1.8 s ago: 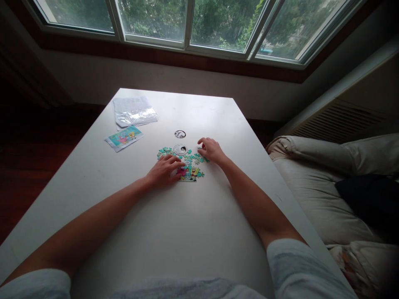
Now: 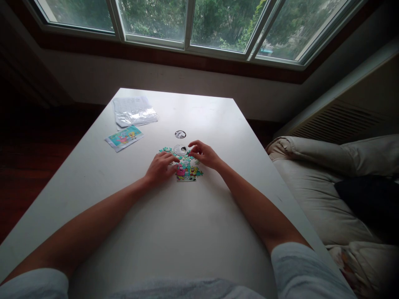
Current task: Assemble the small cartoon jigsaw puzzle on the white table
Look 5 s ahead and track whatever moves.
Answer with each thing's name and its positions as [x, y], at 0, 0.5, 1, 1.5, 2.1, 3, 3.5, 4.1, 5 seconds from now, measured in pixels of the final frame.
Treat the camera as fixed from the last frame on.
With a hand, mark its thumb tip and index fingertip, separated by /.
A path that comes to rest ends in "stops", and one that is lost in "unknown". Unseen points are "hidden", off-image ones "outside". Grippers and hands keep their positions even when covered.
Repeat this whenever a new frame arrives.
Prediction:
small turquoise puzzle piece: [189, 153] [180, 162] [185, 161] [185, 164] [185, 166] [184, 164] [183, 164] [182, 165] hidden
left hand: [178, 165]/[180, 164] [178, 163]/[177, 161] [174, 163]/[176, 163] [175, 165]/[175, 164] [175, 167]/[174, 168] [175, 168]/[174, 169] [173, 168]/[172, 171] [173, 169]/[171, 170] [170, 155]/[169, 148]
right hand: [190, 155]/[189, 148] [181, 163]/[186, 161] [187, 161]/[190, 160] [187, 167]/[188, 166] [186, 168]/[187, 167] [185, 167]/[186, 166] [185, 165]/[183, 167] [188, 159]/[186, 160] [188, 156]/[190, 150]

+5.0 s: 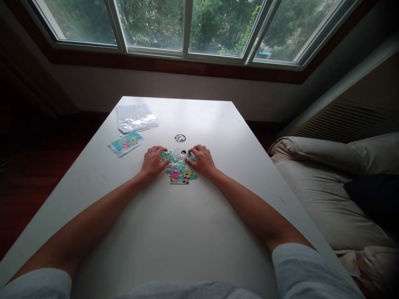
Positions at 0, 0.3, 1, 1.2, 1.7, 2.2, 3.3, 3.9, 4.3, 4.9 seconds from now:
left hand: [168, 159]/[168, 152] [173, 158]/[171, 148] [172, 162]/[174, 154] [170, 159]/[173, 155] [173, 166]/[174, 153] [174, 166]/[176, 157] [178, 172]/[179, 166] [165, 160]/[167, 152] stops
right hand: [187, 159]/[188, 153] [189, 157]/[189, 153] [188, 159]/[188, 158] [189, 158]/[187, 158] [190, 161]/[189, 158] [189, 160]/[188, 157] [199, 149]/[195, 149] [202, 153]/[199, 153] [198, 155]/[197, 154] [181, 173]/[177, 158]

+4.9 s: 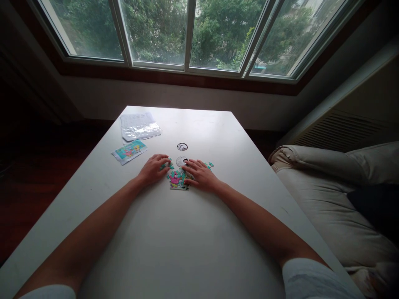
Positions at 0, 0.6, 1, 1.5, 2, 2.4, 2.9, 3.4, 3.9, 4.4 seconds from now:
left hand: [169, 168]/[172, 163] [171, 170]/[175, 165] [175, 174]/[179, 168] [167, 165]/[170, 161] [171, 171]/[173, 161] [166, 174]/[172, 160] [157, 159]/[160, 158] [156, 161]/[159, 161] [155, 170]/[157, 168] [165, 166]/[167, 162]
right hand: [185, 182]/[181, 167] [187, 180]/[182, 168] [183, 185]/[180, 168] [187, 178]/[183, 168] [188, 177]/[184, 168] [189, 175]/[185, 168] [190, 174]/[186, 169] [194, 168]/[191, 167] [194, 169]/[191, 168] [198, 164]/[194, 165]

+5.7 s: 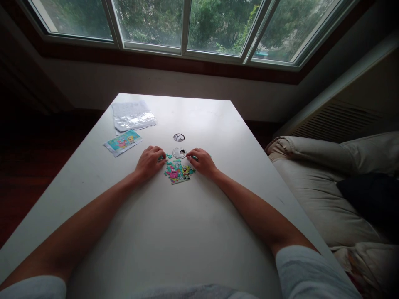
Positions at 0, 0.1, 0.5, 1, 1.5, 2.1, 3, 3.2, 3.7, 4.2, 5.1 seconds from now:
small turquoise puzzle piece: [164, 159] [164, 159] [164, 158] [173, 160] [179, 164] [180, 164] [180, 164] [178, 164] [168, 158] [150, 150] hidden
left hand: [166, 160]/[166, 159] [166, 160]/[166, 158] [165, 157]/[165, 158] [174, 160]/[174, 162] [178, 165]/[179, 163] [178, 164]/[177, 163] [179, 165]/[178, 163] [177, 164]/[177, 163] [165, 159]/[168, 157] [149, 150]/[150, 148] [153, 151]/[154, 151]
right hand: [189, 157]/[186, 158] [189, 157]/[186, 158] [188, 158]/[186, 158] [184, 162]/[182, 162] [182, 165]/[182, 166] [182, 165]/[182, 166] [181, 167]/[182, 167] [182, 164]/[183, 165] [207, 145]/[205, 147] [196, 155]/[195, 157] unknown

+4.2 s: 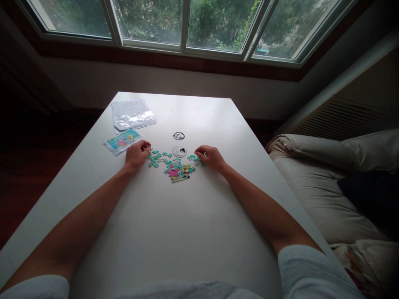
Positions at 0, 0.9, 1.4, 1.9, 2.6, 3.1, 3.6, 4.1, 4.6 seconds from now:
small puzzle edge piece: hidden hidden [161, 159] [161, 159] [160, 159] [159, 161] [167, 170] [169, 178] [171, 179]
left hand: [149, 148]/[150, 146] [153, 149]/[154, 149] [161, 161]/[160, 162] [161, 159]/[161, 159] [160, 159]/[160, 159] [158, 161]/[158, 159] [167, 170]/[165, 169] [168, 180]/[167, 178] [171, 179]/[167, 179]

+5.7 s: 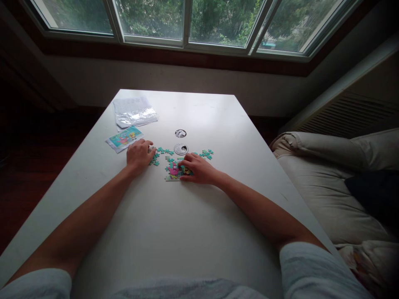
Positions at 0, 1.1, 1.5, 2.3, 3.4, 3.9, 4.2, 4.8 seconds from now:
small puzzle edge piece: [152, 151] [151, 151] [152, 150] [165, 171] [163, 176] stops
left hand: [155, 148]/[153, 145] [153, 151]/[152, 148] [154, 150]/[154, 148] [162, 175]/[161, 174] [163, 175]/[160, 177] [162, 176]/[160, 178] [159, 161]/[156, 163] [147, 152]/[146, 152]

